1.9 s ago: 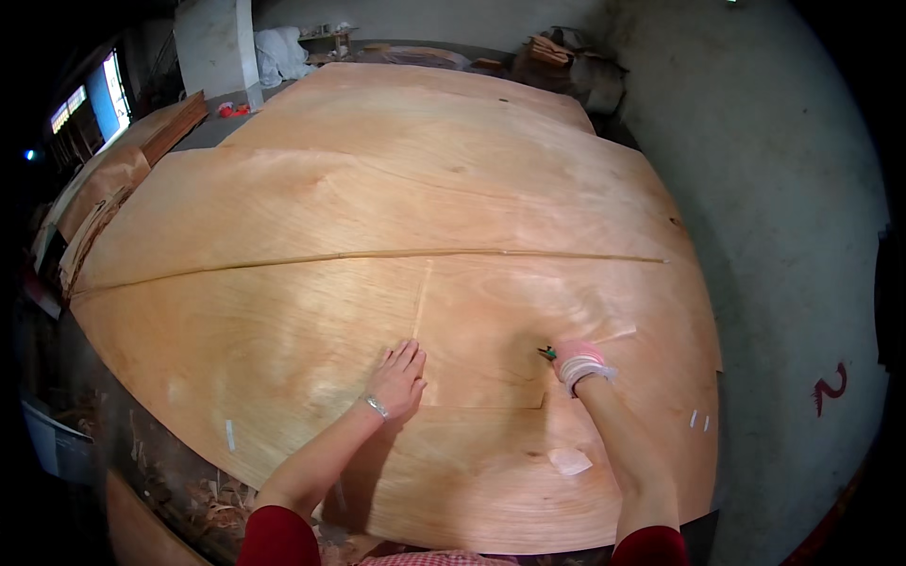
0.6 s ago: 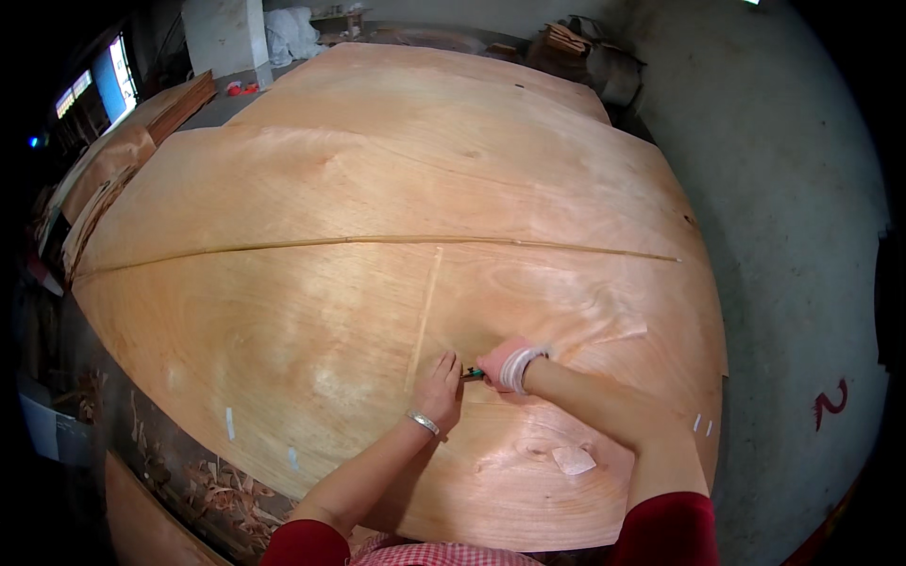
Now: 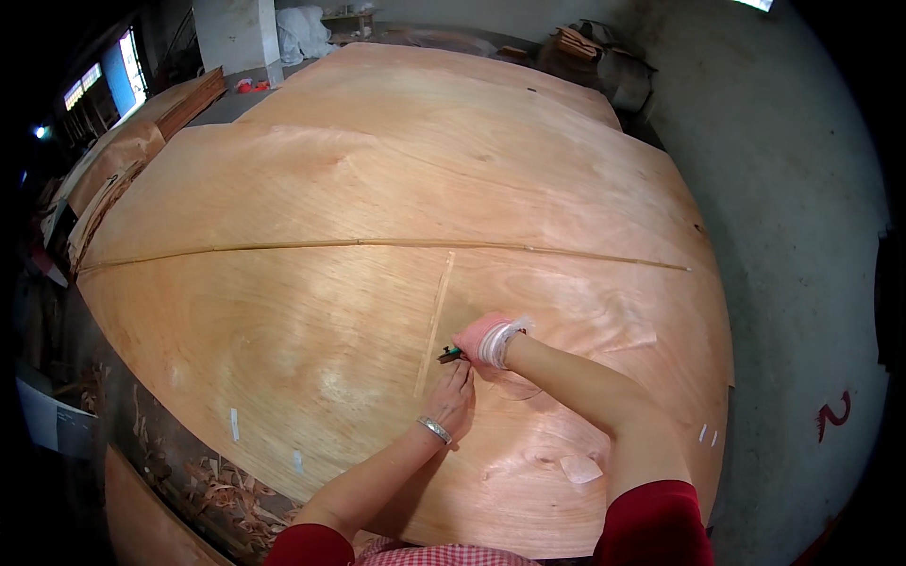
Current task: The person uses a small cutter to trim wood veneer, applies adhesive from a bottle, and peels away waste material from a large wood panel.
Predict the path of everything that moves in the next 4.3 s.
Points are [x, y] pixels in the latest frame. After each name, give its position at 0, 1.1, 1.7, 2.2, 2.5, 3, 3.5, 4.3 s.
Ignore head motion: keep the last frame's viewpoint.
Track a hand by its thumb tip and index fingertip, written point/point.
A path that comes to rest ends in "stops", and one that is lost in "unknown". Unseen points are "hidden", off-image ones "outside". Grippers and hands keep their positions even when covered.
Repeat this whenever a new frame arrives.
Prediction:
green utility knife: [453, 352] [546, 277] [547, 268] [610, 355] [616, 399] [596, 249] [574, 66] hidden
wood veneer offcut: [541, 323] [513, 318] [508, 318] [548, 320] [558, 347] [528, 305] [516, 112] [488, 186]
left hand: [467, 395]/[468, 370] [467, 391]/[468, 370] [465, 388]/[465, 366] [478, 388]/[469, 384] [473, 382]/[466, 376] [501, 426]/[512, 412] unknown
right hand: [481, 360]/[475, 350] [552, 292]/[552, 284] [554, 276]/[554, 272] [627, 358]/[618, 341] [640, 391]/[628, 372] [614, 260]/[609, 250] [586, 72]/[588, 84] unknown

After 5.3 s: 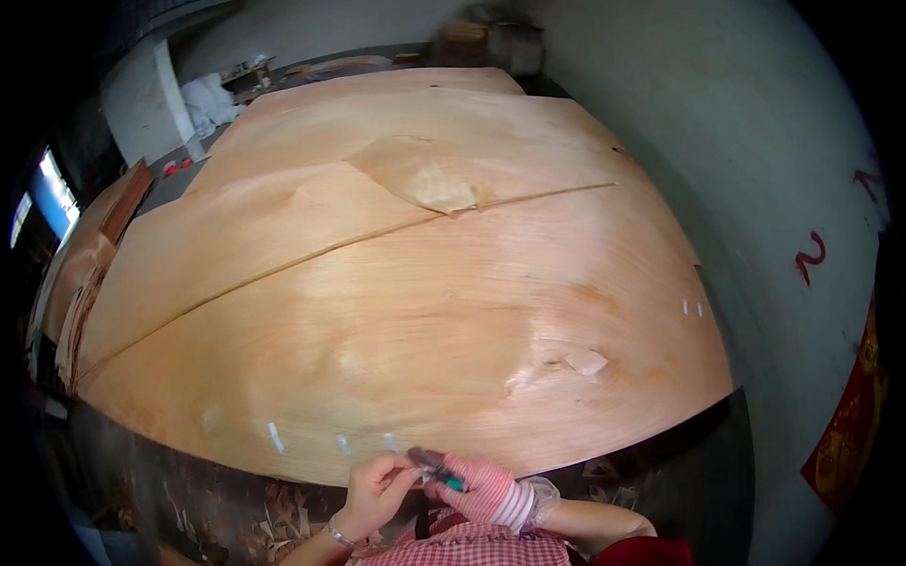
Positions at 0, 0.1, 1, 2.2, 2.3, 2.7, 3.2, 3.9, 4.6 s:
green utility knife: [450, 480] [486, 464] [648, 476] [581, 405] [582, 398] [605, 376] [629, 385] [522, 344] [500, 319]
white tape strip: [419, 474] [446, 460] [585, 459] [547, 391] [550, 391] [576, 378] [590, 424] [495, 349] [482, 331]
left hand: [416, 473]/[415, 464] [445, 454]/[442, 444] [603, 440]/[601, 442] [554, 396]/[566, 377] [553, 397]/[565, 377] [573, 392]/[583, 368] [591, 400]/[593, 380] [459, 333]/[465, 322] [468, 326]/[478, 311]
right hand: [428, 485]/[414, 459] [463, 472]/[454, 440] [624, 485]/[623, 476] [577, 403]/[577, 409] [585, 400]/[586, 401] [595, 377]/[593, 390] [616, 380]/[615, 378] [503, 347]/[505, 356] [482, 318]/[487, 330]

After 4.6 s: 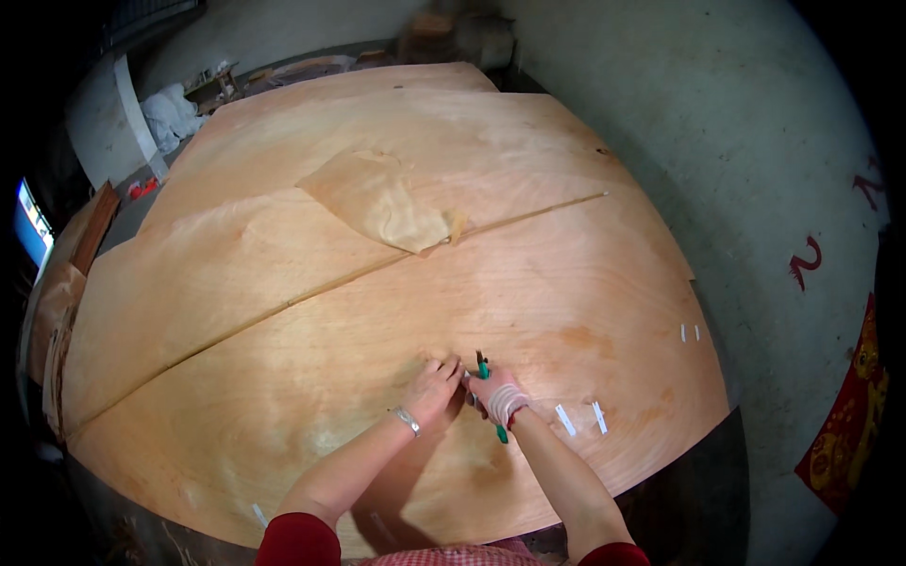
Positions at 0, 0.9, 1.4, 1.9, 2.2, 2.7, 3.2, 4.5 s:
green utility knife: [486, 378] [538, 358] [464, 429] [454, 422] [456, 423] [456, 393] [439, 381] [476, 388]
white tape strip: [466, 378] [516, 356] [430, 432] [413, 403] [416, 403] [421, 378] stops
left hand: [450, 385]/[460, 367] [461, 386]/[473, 371] [431, 411]/[439, 409] [417, 409]/[423, 387] [420, 410]/[428, 410] [364, 394]/[362, 391] [411, 399]/[416, 377] outside/[390, 554]
right hand: [465, 377]/[472, 391] [527, 364]/[534, 366] [448, 431]/[453, 437] [431, 410]/[428, 421] [435, 411]/[435, 424] [435, 390]/[437, 395] [424, 381]/[430, 389] [477, 397]/[488, 396]

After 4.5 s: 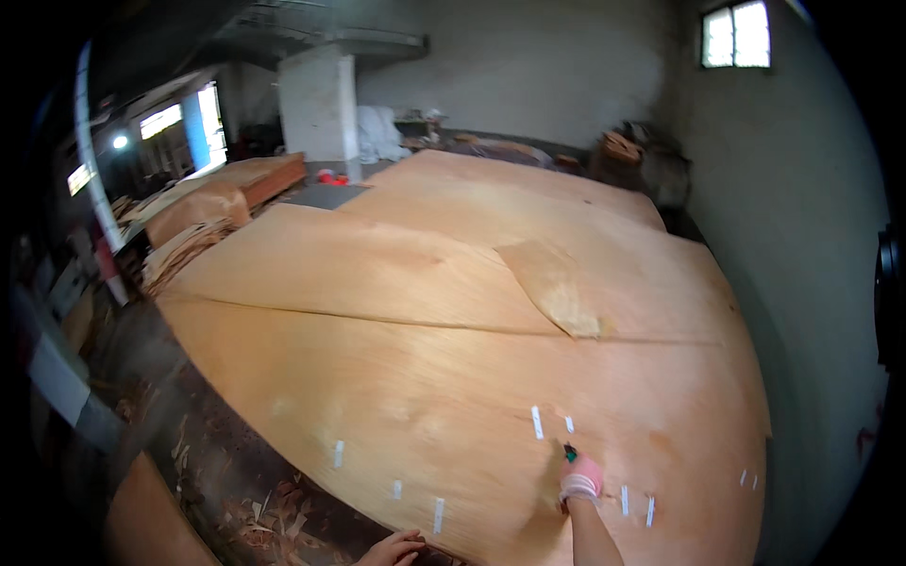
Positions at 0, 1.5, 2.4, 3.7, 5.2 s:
green utility knife: [571, 454] [109, 181] [396, 437] [499, 437] [539, 384]
white tape strip: [96, 191] [168, 156] [412, 523] [489, 446] [530, 382]
left hand: [416, 554]/[422, 543] [99, 63]/[105, 71] [329, 404]/[348, 386] [472, 419]/[478, 410] [479, 386]/[492, 368]
right hand: [569, 461]/[575, 466] [68, 119]/[83, 129] [376, 433]/[375, 405] [482, 421]/[479, 427] [528, 383]/[533, 393]

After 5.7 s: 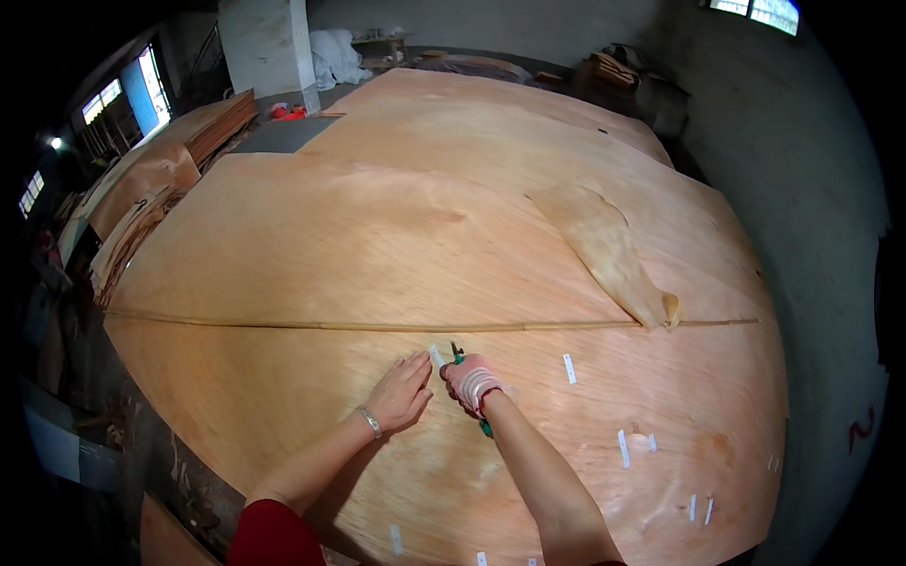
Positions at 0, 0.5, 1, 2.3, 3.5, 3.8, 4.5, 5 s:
green utility knife: [466, 378] [491, 357] [506, 373] [587, 497] [634, 461] [639, 491] [683, 493] [515, 396]
white tape strip: [437, 358] [478, 359] [486, 360] [580, 469] [624, 459] [634, 456] stops
left hand: [429, 394]/[428, 362] [438, 391]/[440, 363] [481, 376]/[485, 348] [353, 446]/[337, 417] unknown
right hand: [442, 363]/[442, 373] [479, 364]/[489, 372] [488, 361]/[495, 376] [579, 473]/[578, 483] [633, 466]/[640, 457] [635, 478]/[639, 461] [679, 499]/[682, 486] [488, 405]/[481, 382]

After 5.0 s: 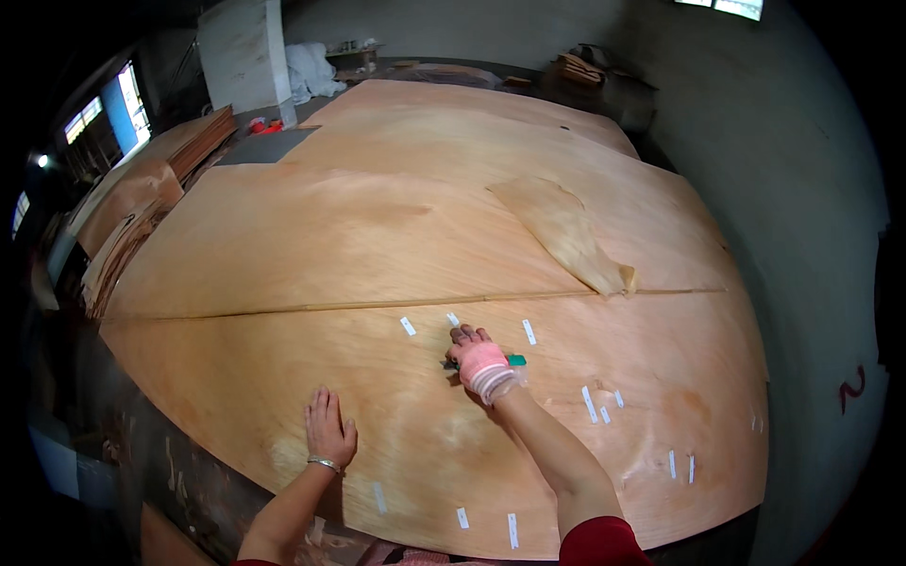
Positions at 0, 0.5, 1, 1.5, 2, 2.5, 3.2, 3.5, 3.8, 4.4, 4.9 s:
green utility knife: [484, 362] [477, 343] [406, 377] [438, 365] [377, 426] hidden hidden hidden hidden [393, 439] [393, 439]
clear plastic bottle with white cap: hidden hidden hidden hidden [198, 537] [198, 537] [198, 537] [202, 545] [203, 542] [196, 544] outside
left hand: [351, 424]/[332, 395] [354, 430]/[334, 401] [362, 413]/[340, 387] outside outside outside [211, 544]/[208, 540] [215, 543]/[213, 539] [222, 542]/[224, 539] [198, 548]/[209, 546] [248, 453]/[247, 419]
right hand: [460, 372]/[453, 351] [458, 341]/[454, 335] [400, 387]/[400, 375] [399, 394]/[418, 377] [329, 470]/[325, 448] [297, 559]/[297, 548] outside outside outside outside/[228, 554] outside

